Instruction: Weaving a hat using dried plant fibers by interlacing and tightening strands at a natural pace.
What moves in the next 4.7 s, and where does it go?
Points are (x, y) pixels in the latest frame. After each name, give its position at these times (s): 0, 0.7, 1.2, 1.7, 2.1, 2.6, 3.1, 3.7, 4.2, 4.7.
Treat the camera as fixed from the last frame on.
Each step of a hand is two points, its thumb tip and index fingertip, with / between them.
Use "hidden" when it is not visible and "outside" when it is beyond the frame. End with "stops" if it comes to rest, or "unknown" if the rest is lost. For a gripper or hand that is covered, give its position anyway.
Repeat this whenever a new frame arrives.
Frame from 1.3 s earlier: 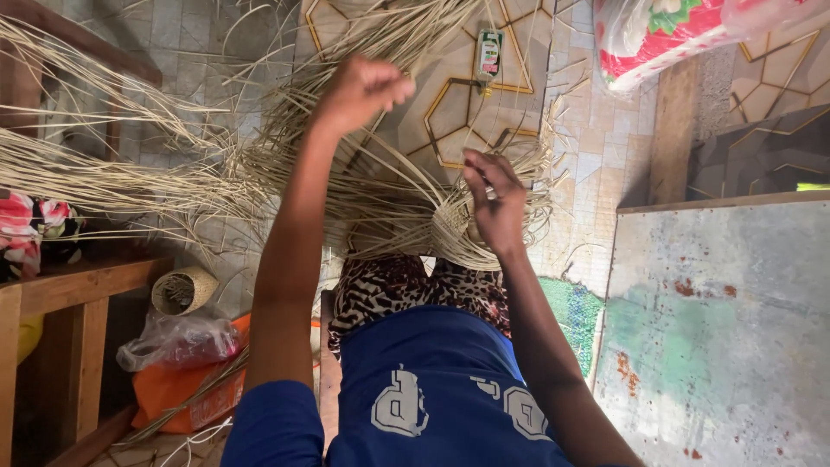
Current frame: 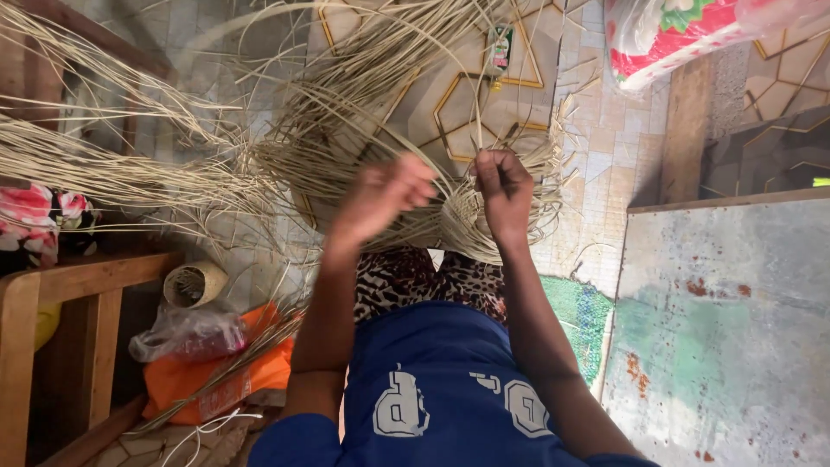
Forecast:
long dried fiber strands: (477, 127) (524, 190) (495, 207) (518, 205) (516, 192) (505, 206) (565, 227) (576, 230) hidden hidden
left hand: (402, 160)/(425, 172) (384, 97)/(404, 112) (496, 142)/(503, 151) (438, 25)/(426, 53) (467, 189)/(472, 207) (487, 133)/(496, 142) (439, 94)/(454, 98) (432, 97)/(444, 99) (399, 73)/(387, 66) (433, 197)/(430, 199)
right hand: (482, 159)/(473, 171) (531, 227)/(528, 226) (508, 237)/(504, 235) (521, 237)/(518, 235) (527, 211)/(517, 213) (537, 234)/(529, 238) (607, 259)/(597, 260) (613, 283)/(620, 273) (512, 241)/(499, 228) (446, 198)/(433, 185)

